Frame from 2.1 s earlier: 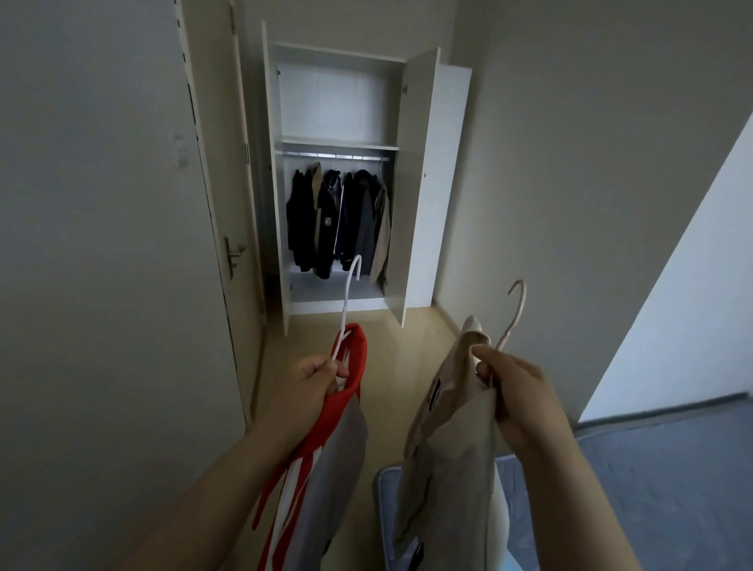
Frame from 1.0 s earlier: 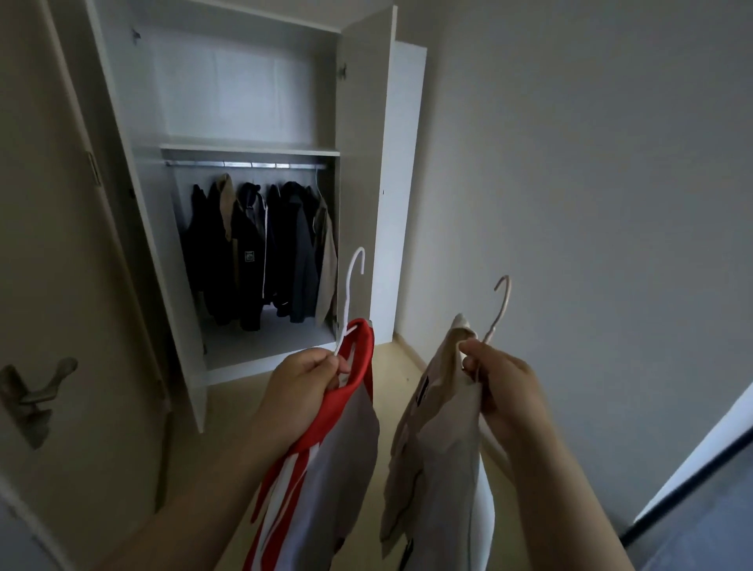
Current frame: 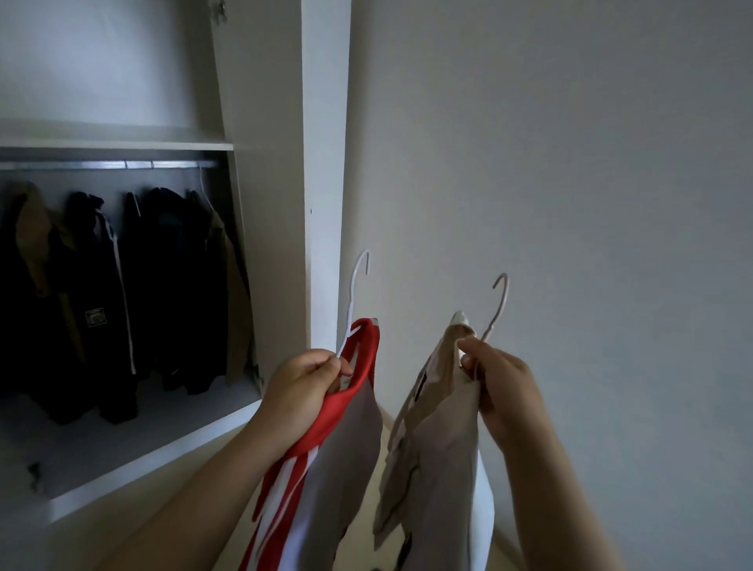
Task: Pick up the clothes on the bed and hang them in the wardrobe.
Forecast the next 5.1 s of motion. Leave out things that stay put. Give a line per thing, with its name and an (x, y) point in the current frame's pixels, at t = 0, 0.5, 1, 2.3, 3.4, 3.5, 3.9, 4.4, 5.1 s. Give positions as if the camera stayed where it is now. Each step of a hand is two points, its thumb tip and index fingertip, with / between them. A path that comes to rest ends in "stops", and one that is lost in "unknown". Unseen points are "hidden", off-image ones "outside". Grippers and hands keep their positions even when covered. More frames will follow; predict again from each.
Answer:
red and grey shirt on hanger: (324, 459) (362, 333) (361, 276) (359, 262) (355, 264) (353, 266) (325, 269) (271, 271) (202, 260)
white printed shirt on hanger: (438, 459) (422, 336) (403, 285) (382, 267) (378, 263) (376, 264) (347, 266) (294, 269) (226, 259)
white wardrobe door with black knob: (273, 212) (273, 212) (273, 212) (273, 212) (271, 210) (267, 210) (243, 207) (212, 203) (187, 194)
left hand: (333, 352)/(350, 372) (360, 275)/(372, 288) (380, 237)/(385, 248) (366, 228)/(373, 239) (306, 215)/(301, 214) (300, 216)/(296, 212) (255, 220)/(255, 221) (198, 218)/(194, 225) (141, 206)/(140, 212)
right hand: (459, 344)/(458, 364) (433, 272)/(429, 283) (407, 227)/(399, 237) (376, 219)/(377, 225) (371, 220)/(372, 224) (368, 221)/(369, 225) (337, 221)/(338, 226) (286, 219)/(287, 226) (216, 212)/(216, 216)

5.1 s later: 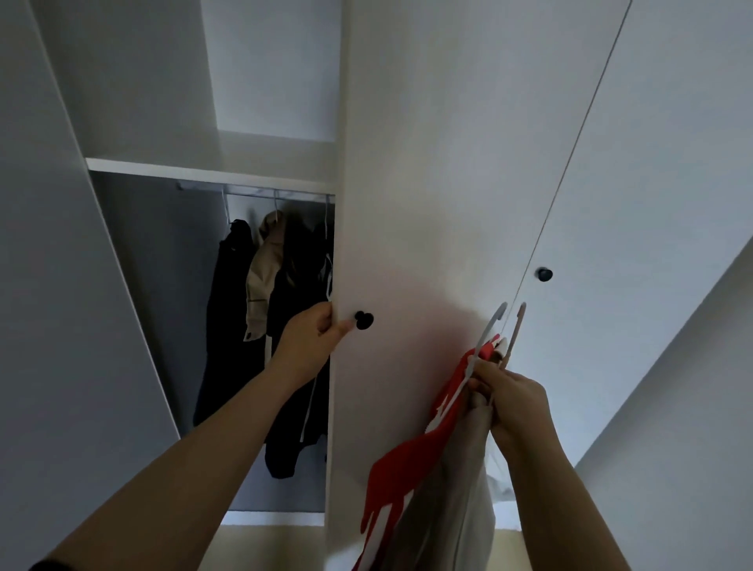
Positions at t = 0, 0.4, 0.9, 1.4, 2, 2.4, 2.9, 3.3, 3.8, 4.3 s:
red and grey shirt on hanger: (412, 465) (363, 420) (318, 390) (304, 394) (337, 418) (357, 453) (443, 403) (458, 367) (474, 329) (487, 333)
white printed shirt on hanger: (459, 489) (395, 447) (355, 416) (353, 412) (392, 440) (437, 462) (477, 486) (483, 482) (463, 435) (504, 427)
white wardrobe door with black knob: (429, 283) (410, 270) (414, 268) stops
left hand: (355, 316)/(351, 319) (334, 286)/(330, 294) (329, 268)/(324, 283) (336, 307)/(329, 309) (394, 352)/(395, 358) (464, 399)/(435, 386) (468, 404)/(462, 413) (452, 399)/(448, 408) (450, 369)/(445, 376) (467, 377)/(465, 385)
right hand: (469, 359)/(468, 374) (430, 342)/(426, 352) (406, 333)/(403, 338) (403, 326)/(400, 327) (456, 330)/(447, 333) (487, 329)/(478, 343) (512, 338)/(507, 350) (531, 360)/(524, 365) (566, 321)/(569, 315) (540, 292)/(543, 272)

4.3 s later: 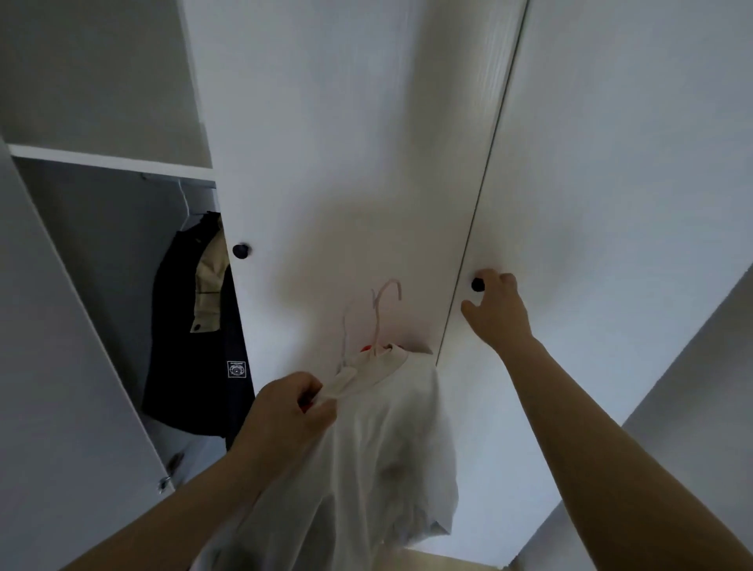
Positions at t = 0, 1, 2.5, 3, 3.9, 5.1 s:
red and grey shirt on hanger: (366, 348) (346, 462) outside outside outside (506, 396)
white printed shirt on hanger: (359, 465) outside outside outside outside (582, 438)
white wardrobe door with black knob: (594, 288) (632, 322) outside (748, 295) stops
left hand: (330, 399)/(322, 409) (291, 544)/(272, 559) outside outside (531, 520)/(513, 553) (535, 338)/(535, 352)
right hand: (467, 304)/(475, 281) (514, 383)/(543, 359) outside outside (641, 557)/outside (628, 348)/(618, 359)

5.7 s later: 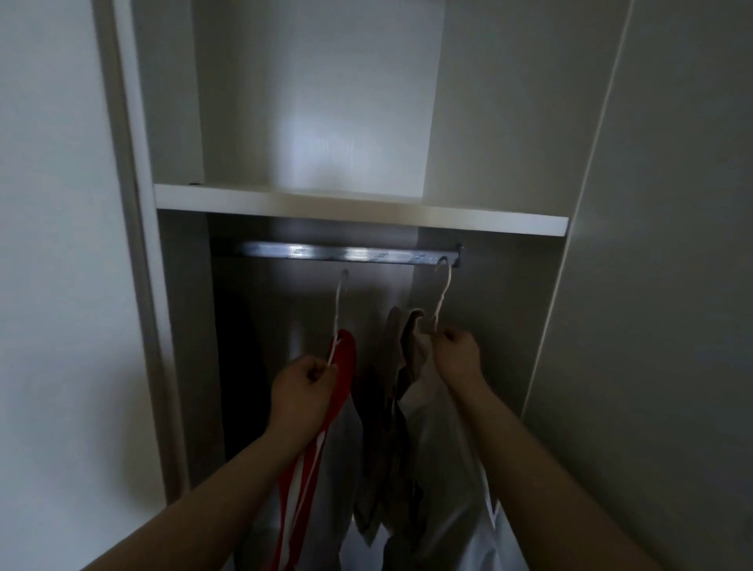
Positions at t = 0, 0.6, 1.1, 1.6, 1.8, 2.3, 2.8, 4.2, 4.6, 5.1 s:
red and grey shirt on hanger: (318, 459) (316, 436) (321, 417) (328, 428) (335, 438) (337, 471) stops
white printed shirt on hanger: (424, 453) (415, 417) (410, 423) (416, 434) (417, 509) stops
left hand: (332, 366)/(335, 381) (335, 339)/(331, 356) (336, 307)/(338, 317) (345, 317)/(340, 319) (356, 324)/(342, 317) (332, 403)/(329, 396) outside/(352, 567) unknown
right hand: (436, 333)/(429, 348) (414, 298)/(413, 307) (415, 312)/(413, 322) (422, 347)/(426, 343) (424, 349)/(431, 340) (417, 399)/(428, 384) outside/(518, 526) unknown

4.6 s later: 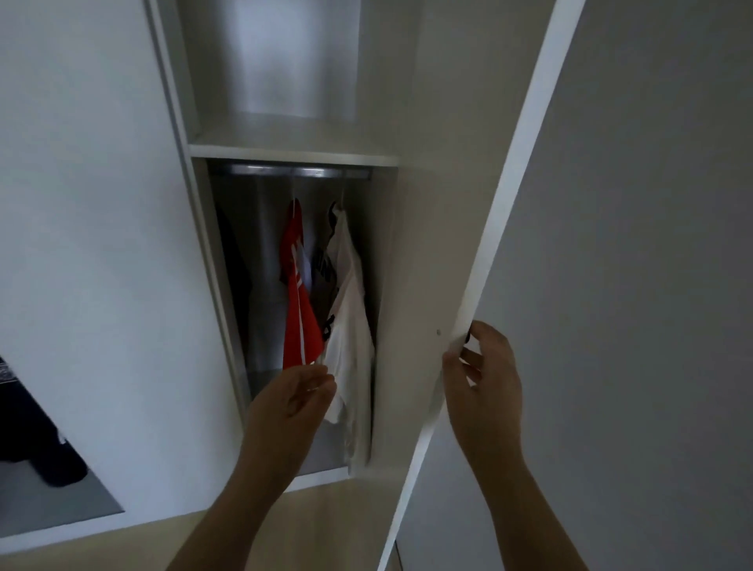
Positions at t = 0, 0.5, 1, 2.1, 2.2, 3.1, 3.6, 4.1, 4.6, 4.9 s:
white wardrobe door with black knob: (106, 259) (106, 259) (106, 259) (106, 259) (106, 259) (106, 259) (106, 259) outside outside outside
white wardrobe door with black knob: (438, 271) (358, 255) (291, 224) (296, 190) (298, 188) (295, 218) stops
left hand: (329, 381)/(330, 372) (241, 371)/(245, 359) (122, 330)/(128, 320) (84, 290)/(84, 283) (75, 287)/(75, 280) outside outside outside outside outside
right hand: (450, 346)/(460, 322) (334, 334)/(338, 319) (222, 277)/(223, 269) (207, 224)/(204, 224) (209, 225)/(205, 222) outside outside outside outside outside

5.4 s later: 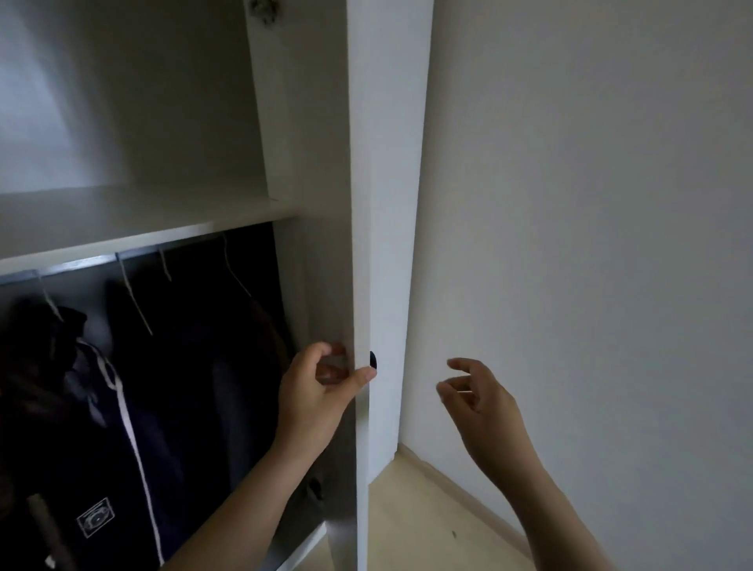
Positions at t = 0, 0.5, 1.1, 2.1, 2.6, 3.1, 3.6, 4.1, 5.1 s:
white wardrobe door with black knob: (324, 277) (372, 262) (372, 262) hidden hidden hidden hidden hidden hidden
left hand: (371, 371)/(347, 351) (424, 355)/(417, 323) (443, 375)/(441, 340) unknown
right hand: (444, 384)/(447, 361) (494, 369)/(502, 351) (519, 395)/(533, 378) unknown

